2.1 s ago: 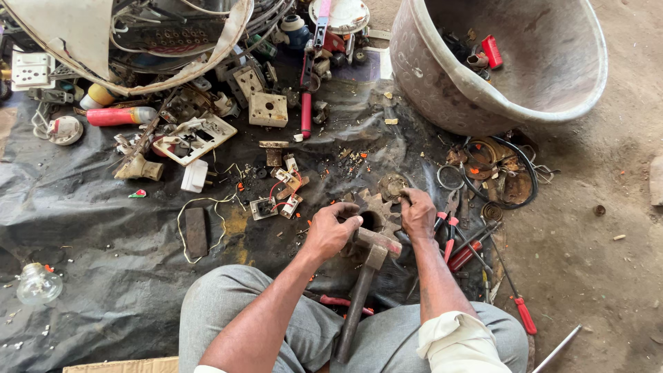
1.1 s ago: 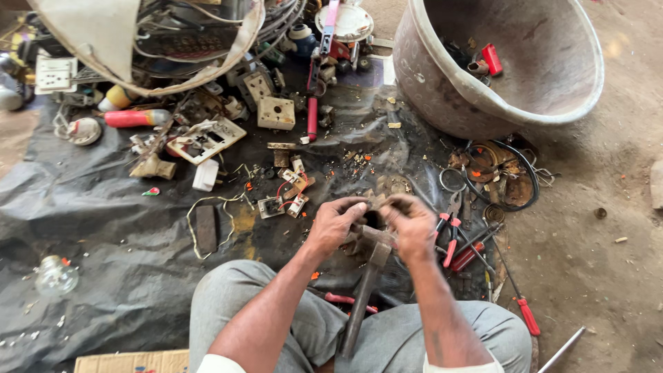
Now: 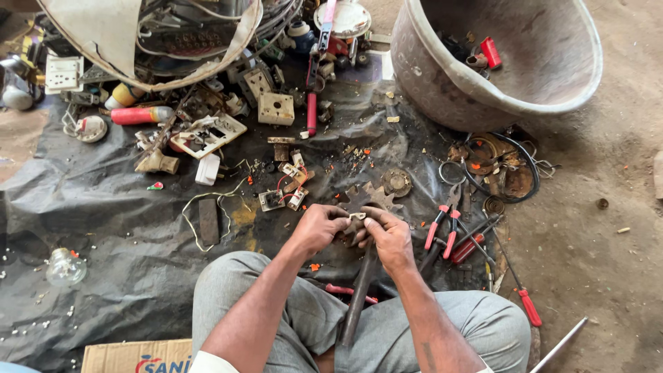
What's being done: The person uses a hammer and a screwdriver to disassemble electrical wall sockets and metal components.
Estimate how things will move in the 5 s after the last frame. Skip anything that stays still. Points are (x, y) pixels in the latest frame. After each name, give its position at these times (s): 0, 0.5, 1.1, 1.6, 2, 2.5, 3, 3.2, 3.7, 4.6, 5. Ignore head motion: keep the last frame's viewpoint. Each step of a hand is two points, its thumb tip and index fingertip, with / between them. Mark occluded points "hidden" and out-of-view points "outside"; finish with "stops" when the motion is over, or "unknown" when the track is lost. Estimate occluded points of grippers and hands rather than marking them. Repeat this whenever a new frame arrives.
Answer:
metal hammer: (366, 271) (368, 267) (385, 239) (387, 233) (376, 230) (372, 236) (376, 229) (391, 223) (385, 247) stops
small switch part with metal contacts: (356, 216) (334, 216) (336, 215) (338, 215) (338, 214) (340, 216) (340, 218) (340, 215) (337, 203) (333, 211) (336, 211)
left hand: (351, 220)/(351, 219) (336, 223)/(333, 218) (340, 223)/(337, 221) (338, 221)/(336, 219) (339, 221)/(335, 220) (345, 222)/(340, 222) (346, 222)/(343, 222) (345, 216)/(342, 215) (337, 203)/(335, 194) (329, 206)/(326, 210) (330, 210)/(330, 215)
right hand: (367, 220)/(361, 209) (389, 246)/(395, 235) (376, 247)/(382, 231) (378, 241)/(397, 220) (368, 237)/(384, 217) (369, 243)/(384, 222) (375, 237)/(388, 212) (387, 233)/(399, 207) (377, 244)/(377, 246) stops

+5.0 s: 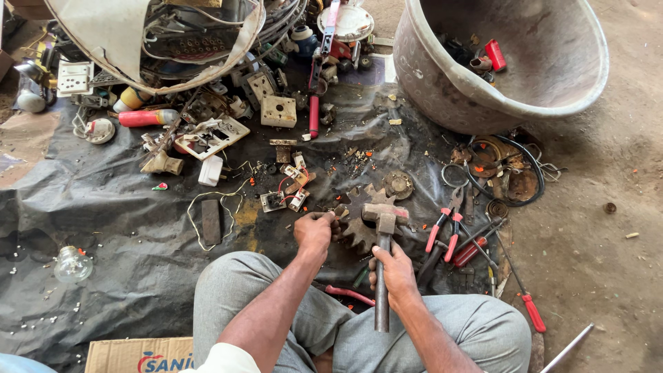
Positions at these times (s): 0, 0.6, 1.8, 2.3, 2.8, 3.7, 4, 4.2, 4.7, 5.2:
metal hammer: (383, 251) (383, 250) (374, 240) (391, 233) (384, 238) (382, 240) (374, 241) (373, 239) (394, 227) (388, 251)
right hand: (375, 247)/(375, 246) (374, 247)/(374, 247) (371, 248)/(381, 223) (383, 246)/(396, 222) (375, 246)/(391, 222) (371, 250)/(387, 226) (368, 249)/(379, 223) (371, 249)/(382, 224) (388, 236)/(402, 211) (379, 251)/(379, 248)

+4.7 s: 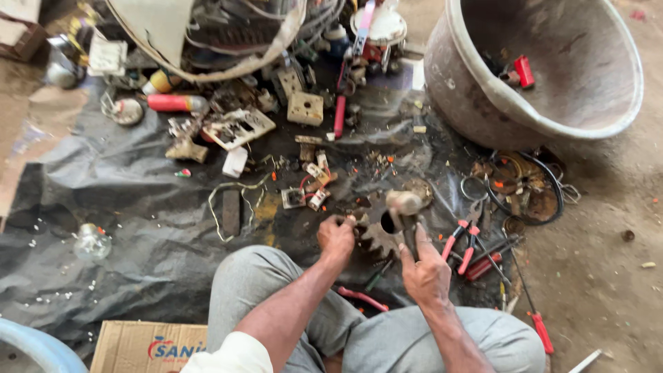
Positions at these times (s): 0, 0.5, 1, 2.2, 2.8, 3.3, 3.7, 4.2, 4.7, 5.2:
metal hammer: (410, 234) (403, 259) (407, 257) (400, 262) stops
steel chisel: (448, 274) (448, 274) (448, 274) (448, 274) (448, 274) (448, 274) (440, 283) (469, 249) (385, 199) (365, 156)
left hand: (352, 218)/(348, 222) (355, 214)/(349, 219) (345, 211)/(340, 217) (344, 216)/(341, 222) (341, 221)/(337, 227) (342, 220)/(338, 225) (346, 215)/(341, 219) (352, 217)/(346, 223) (354, 224)/(348, 230) (355, 228)/(348, 236)
right hand: (402, 243)/(419, 219) (389, 256)/(389, 253) (393, 256)/(413, 236) (367, 284)/(367, 279) (474, 224)/(490, 217) (474, 230)/(493, 232) (426, 269)/(439, 271) (459, 262)/(455, 237) (378, 221)/(410, 193) (383, 224)/(417, 210)

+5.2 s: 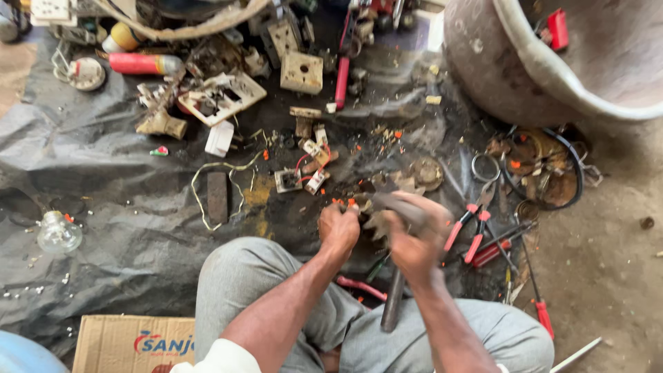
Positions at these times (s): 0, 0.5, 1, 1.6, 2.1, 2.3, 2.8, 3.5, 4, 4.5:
metal hammer: (398, 275) (398, 275) (398, 275) (398, 275) (398, 275) (398, 275) (398, 275) (407, 248) (412, 237) (416, 239)
steel chisel: (401, 208) (424, 203) (409, 205) (396, 206) (409, 217) (382, 207) (428, 213) hidden hidden hidden
left hand: (355, 206)/(347, 214) (357, 209)/(353, 213) (355, 210)/(351, 216) (359, 209)/(354, 216) (358, 210)/(352, 216) (357, 205)/(350, 207) (366, 211)/(360, 211) (360, 203)/(363, 200) stops
right hand: (388, 210)/(428, 198) (412, 207)/(459, 191) (396, 211)/(436, 191) (383, 211)/(418, 192) (389, 216)/(418, 202) (379, 206)/(402, 187) (417, 215)/(462, 196) (395, 243)/(411, 234) (401, 233)/(407, 217) (400, 250)/(424, 221)

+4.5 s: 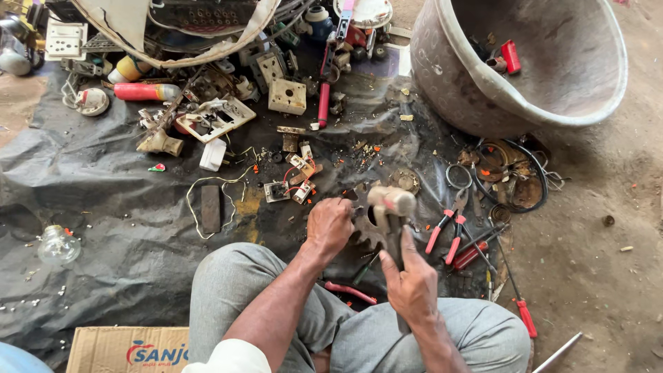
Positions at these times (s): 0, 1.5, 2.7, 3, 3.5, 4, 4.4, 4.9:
metal hammer: (394, 236) (367, 260) stops
left hand: (344, 216)/(347, 213) (345, 195)/(351, 201) (341, 183)/(341, 179) (341, 182)/(341, 178) (343, 184)/(342, 181) (325, 172)/(340, 179) (333, 178)/(341, 186) (338, 177)/(343, 186)
right hand: (385, 255)/(405, 228) (358, 264)/(360, 253) (408, 192)/(413, 181) (411, 194)/(414, 186) (408, 176)/(406, 173) (378, 171)/(376, 163) (369, 153)/(371, 149) (403, 184)/(405, 178)

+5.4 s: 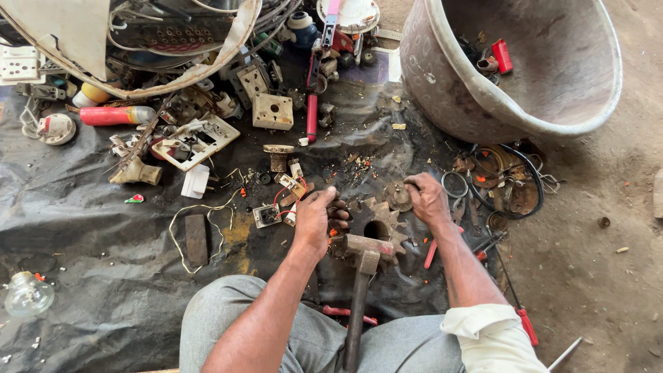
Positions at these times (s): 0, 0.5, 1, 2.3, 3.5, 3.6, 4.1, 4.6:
metal hammer: (362, 285) (362, 285) (361, 278) (347, 256) (349, 266) (349, 265) (347, 262) (349, 257)
small white socket block: (195, 181) (195, 181) (195, 181) (195, 181) hidden hidden (210, 160) (303, 200)
broken cream switch plate: (196, 141) (196, 141) (196, 141) (196, 141) (203, 129) (210, 124) (248, 124) (248, 124)
square cream socket box: (272, 111) (272, 111) (272, 111) (272, 111) (297, 119) stops
left hand: (329, 188)/(336, 196) (329, 184)/(335, 193) (309, 187)/(309, 180) (293, 198)/(289, 186) (198, 141)/(192, 133) (212, 136)/(203, 120) (220, 159)/(194, 151) (288, 169)/(297, 172)
right hand: (404, 184)/(402, 180) (436, 172)/(442, 166) (383, 244)/(391, 231) (331, 260)/(336, 256) (332, 273)/(334, 270) (332, 273)/(335, 271) (330, 269)/(332, 268) (391, 259)/(392, 257)

